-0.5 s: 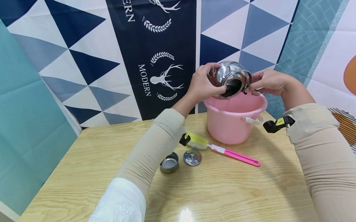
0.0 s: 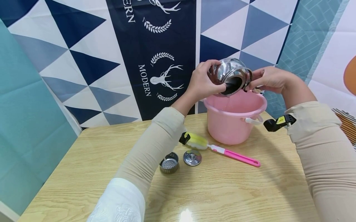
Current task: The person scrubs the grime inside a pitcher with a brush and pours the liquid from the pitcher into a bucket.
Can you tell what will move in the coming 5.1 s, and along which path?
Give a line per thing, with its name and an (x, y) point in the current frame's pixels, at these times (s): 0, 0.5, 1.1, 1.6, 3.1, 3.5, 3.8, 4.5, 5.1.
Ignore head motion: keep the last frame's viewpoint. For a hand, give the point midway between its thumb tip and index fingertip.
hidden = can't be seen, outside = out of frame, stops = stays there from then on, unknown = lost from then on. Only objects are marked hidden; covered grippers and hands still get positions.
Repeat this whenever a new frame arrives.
left hand: (229, 74) (229, 74) (230, 76) (230, 79) (233, 78) (234, 79) (233, 80) (231, 79) (228, 77)
right hand: (249, 86) (248, 84) (247, 87) (246, 88) (249, 84) (247, 84) (246, 85) (248, 77) (252, 73)

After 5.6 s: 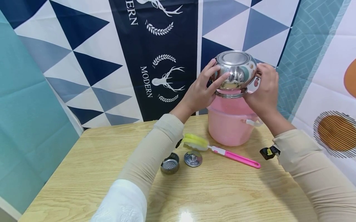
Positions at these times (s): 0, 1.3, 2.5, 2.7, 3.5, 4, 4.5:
stainless steel teapot: (234, 73) (213, 80) (172, 113) (168, 119) (166, 132) (166, 136) (166, 137)
left hand: (227, 80) (208, 73) (166, 108) (164, 114) (161, 127) stops
right hand: (255, 74) (234, 81) (194, 106) (190, 111) (185, 124) (184, 127) (183, 128)

